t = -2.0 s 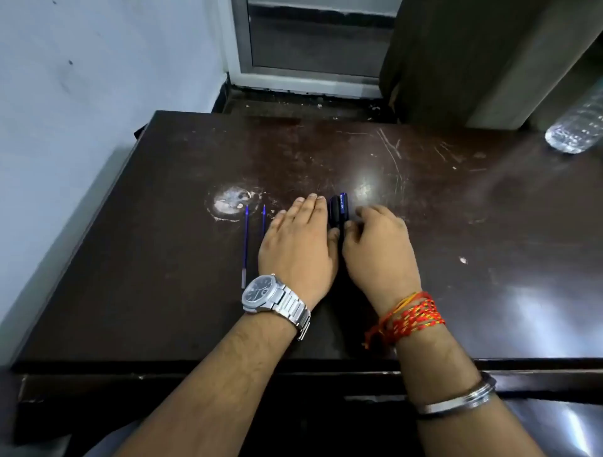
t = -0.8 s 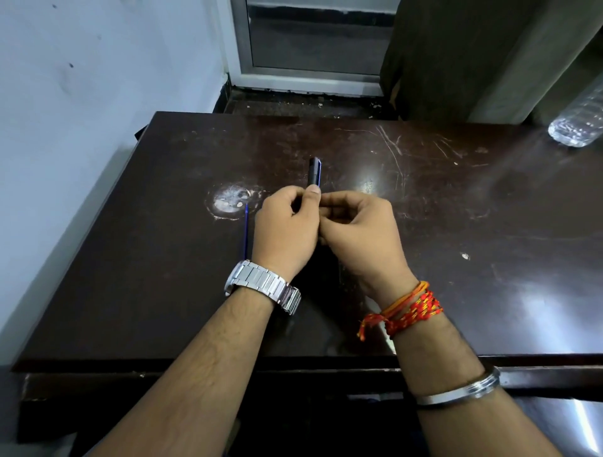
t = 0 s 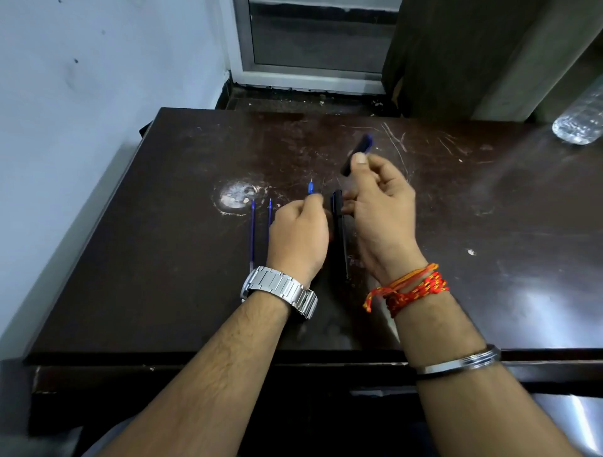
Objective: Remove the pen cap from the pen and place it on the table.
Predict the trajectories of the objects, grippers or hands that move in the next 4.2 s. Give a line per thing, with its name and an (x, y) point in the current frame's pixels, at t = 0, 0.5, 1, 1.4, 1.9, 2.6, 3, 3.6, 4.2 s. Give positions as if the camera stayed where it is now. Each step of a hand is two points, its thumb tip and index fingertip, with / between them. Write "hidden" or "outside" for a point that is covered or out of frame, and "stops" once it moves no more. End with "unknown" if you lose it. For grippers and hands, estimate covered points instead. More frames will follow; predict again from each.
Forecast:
black pen barrel: (311, 200) (326, 240) (332, 217) hidden hidden (321, 206) (319, 203) (318, 208) (317, 213)
black pen cap with blue clip: (358, 155) (362, 202) hidden hidden hidden hidden hidden hidden (365, 205)
black pen grip with blue tip: (311, 188) (319, 195) (330, 196) (328, 184) (327, 181) (324, 182) (321, 181) (321, 182) (388, 148)
left hand: (316, 190)/(334, 216) (331, 208)/(331, 211) (342, 211)/(330, 208) (329, 211)/(328, 207) (326, 202)/(312, 182) (327, 204)/(306, 175) (326, 201)/(303, 173) (322, 206)/(308, 179) (324, 208)/(326, 202)
right hand: (354, 158)/(345, 163) (366, 196)/(364, 212) (330, 171)/(337, 203) (318, 184)/(317, 206) (318, 184)/(331, 178) (324, 188)/(331, 174) (325, 185)/(326, 173) (316, 187)/(328, 176) (382, 150)/(394, 150)

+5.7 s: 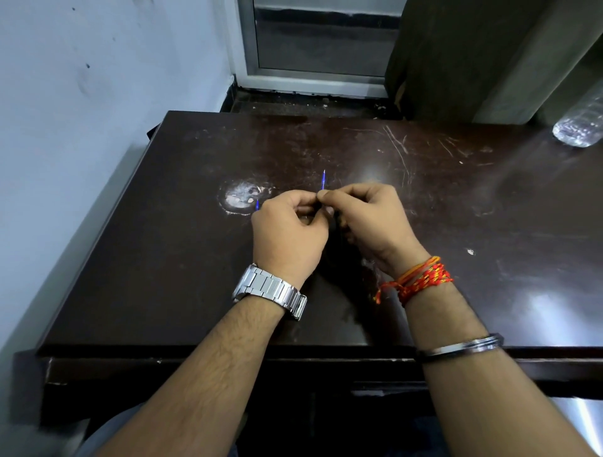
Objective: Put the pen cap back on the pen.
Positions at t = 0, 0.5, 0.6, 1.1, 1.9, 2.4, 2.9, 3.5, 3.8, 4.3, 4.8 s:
black pen barrel: (319, 209) (330, 217) (324, 218) (312, 215) hidden hidden (277, 207) (292, 210) (305, 218) (296, 205) (296, 231)
blue ink refill: (323, 187) (350, 178) (373, 163) (354, 224) hidden hidden hidden (343, 248) stops
blue ink refill: hidden hidden hidden hidden hidden (273, 206) (297, 193) (339, 173) (339, 166) (303, 177) (301, 176)
left hand: (328, 208)/(324, 199) (339, 215)/(329, 195) (337, 212)/(330, 196) (324, 206)/(316, 196) (268, 201)/(273, 204) (281, 220)/(269, 220) (283, 207)/(281, 211) (302, 214)/(304, 196) (318, 228)/(321, 208) (308, 206)/(305, 184) (310, 207)/(300, 193)
right hand: (318, 191)/(324, 211) (348, 170)/(347, 178) (381, 144)/(377, 148) (342, 200)/(352, 207) (341, 197)/(343, 203) (309, 206)/(314, 201) (293, 202)/(293, 227) (342, 162)/(333, 174) (345, 156)/(334, 166) (330, 162)/(321, 190) (370, 184)/(360, 206)

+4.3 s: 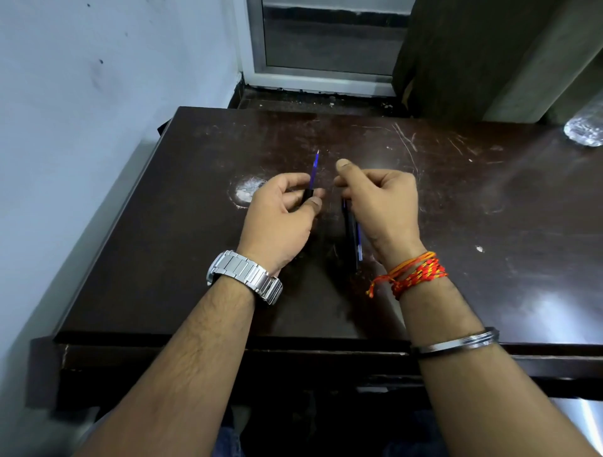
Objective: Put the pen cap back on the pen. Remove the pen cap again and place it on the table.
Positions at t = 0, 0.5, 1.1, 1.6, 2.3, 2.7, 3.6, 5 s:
black pen barrel: (306, 200) (306, 226) (304, 226) (303, 226) (308, 229) (325, 241) (323, 244) (316, 222)
black pen grip with blue tip: hidden hidden hidden (384, 197) (383, 168) (354, 155) (346, 157) (320, 184)
blue ink refill: (314, 172) (312, 171) (305, 173) (306, 173) (319, 175) (336, 189) (336, 192) hidden
left hand: (318, 200)/(315, 179) (320, 202)/(311, 188) (314, 200)/(304, 189) (314, 201)/(304, 191) (320, 204)/(314, 194) (340, 219)/(334, 212) (344, 224)/(337, 215) (327, 212)/(321, 207)
right hand: (341, 156)/(332, 185) (380, 180)/(370, 201) (393, 202)/(378, 192) (393, 209)/(388, 189) (388, 179)/(375, 171) (350, 167)/(342, 161) (345, 168)/(337, 165) (312, 187)/(322, 181)

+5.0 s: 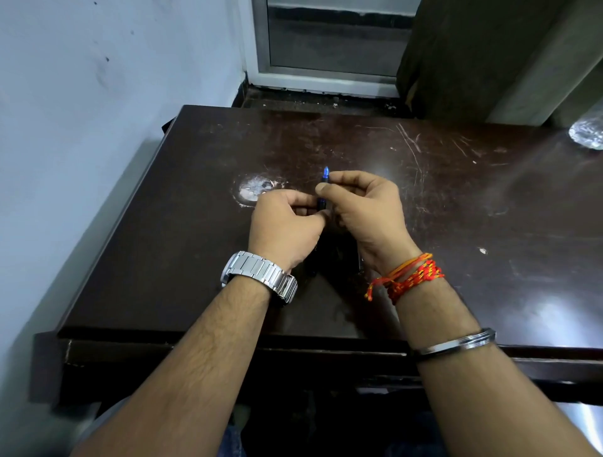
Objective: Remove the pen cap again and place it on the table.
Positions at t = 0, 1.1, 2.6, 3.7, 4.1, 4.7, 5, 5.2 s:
black pen barrel: (319, 221) (319, 228) (321, 219) (319, 218) (310, 224) (318, 212) stops
left hand: (330, 212)/(324, 206) (330, 212)/(316, 198) (332, 205)/(317, 195) (340, 207)/(331, 201) (338, 216)/(328, 217) (339, 204)/(337, 215) stops

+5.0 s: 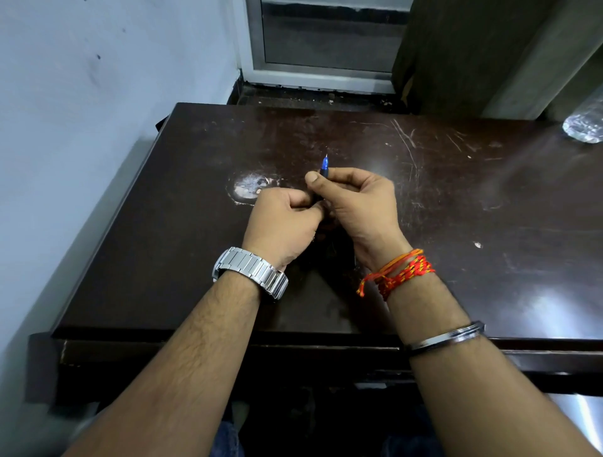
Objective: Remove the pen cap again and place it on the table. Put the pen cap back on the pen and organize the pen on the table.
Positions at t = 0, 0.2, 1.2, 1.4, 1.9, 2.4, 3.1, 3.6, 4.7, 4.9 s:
black pen barrel: (314, 207) (313, 206) (303, 218) (306, 221) (312, 223) (321, 218) (328, 219) (316, 233) (279, 232) (279, 231)
black pen cap with blue clip: hidden hidden (370, 199) (371, 195) (355, 165) (354, 150) (362, 142) (327, 170) (281, 195) (279, 195)
black pen grip with blue tip: (323, 172) (319, 169) (308, 169) (312, 172) (318, 174) (328, 181) (338, 184) hidden hidden hidden
left hand: (328, 201)/(330, 211) (322, 198)/(331, 211) (314, 197)/(307, 193) (317, 200)/(309, 196) (325, 205)/(316, 199) (337, 214)/(325, 209) (341, 217)/(338, 213) (332, 204)/(331, 206) (288, 212)/(279, 217) (285, 216)/(271, 215)
right hand: (309, 177)/(313, 182) (312, 176)/(310, 179) (368, 182)/(375, 189) (367, 199)/(377, 204) (360, 174)/(353, 188) (350, 163)/(357, 155) (356, 161)/(369, 124) (320, 165)/(325, 152) (306, 188)/(309, 186) (303, 191)/(307, 191)

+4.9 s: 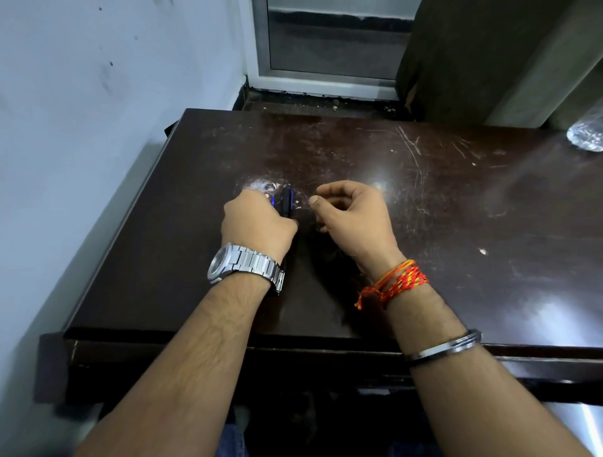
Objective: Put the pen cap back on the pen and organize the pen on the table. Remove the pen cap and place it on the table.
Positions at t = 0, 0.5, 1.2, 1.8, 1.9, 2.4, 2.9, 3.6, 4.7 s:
black pen barrel: (285, 236) (287, 242) hidden hidden hidden (284, 249) stops
black capped pen with blue clip: (356, 231) (356, 231) (356, 231) (356, 231) (356, 231) (356, 231) (347, 207) (326, 188) (329, 193)
left hand: (292, 220)/(278, 219) (297, 213)/(282, 220) (316, 206)/(305, 216) (306, 207)/(297, 218) (305, 207)/(296, 219) (296, 196)/(290, 208) (301, 199)/(295, 214) (327, 201)/(329, 202) (327, 203)/(333, 202)
right hand: (310, 196)/(314, 196) (335, 198)/(335, 198) (349, 214)/(359, 216) (347, 211)/(359, 215) (348, 210)/(359, 215) (348, 207)/(357, 212) (348, 210)/(358, 214) (323, 186)/(323, 200) (319, 177)/(321, 196)

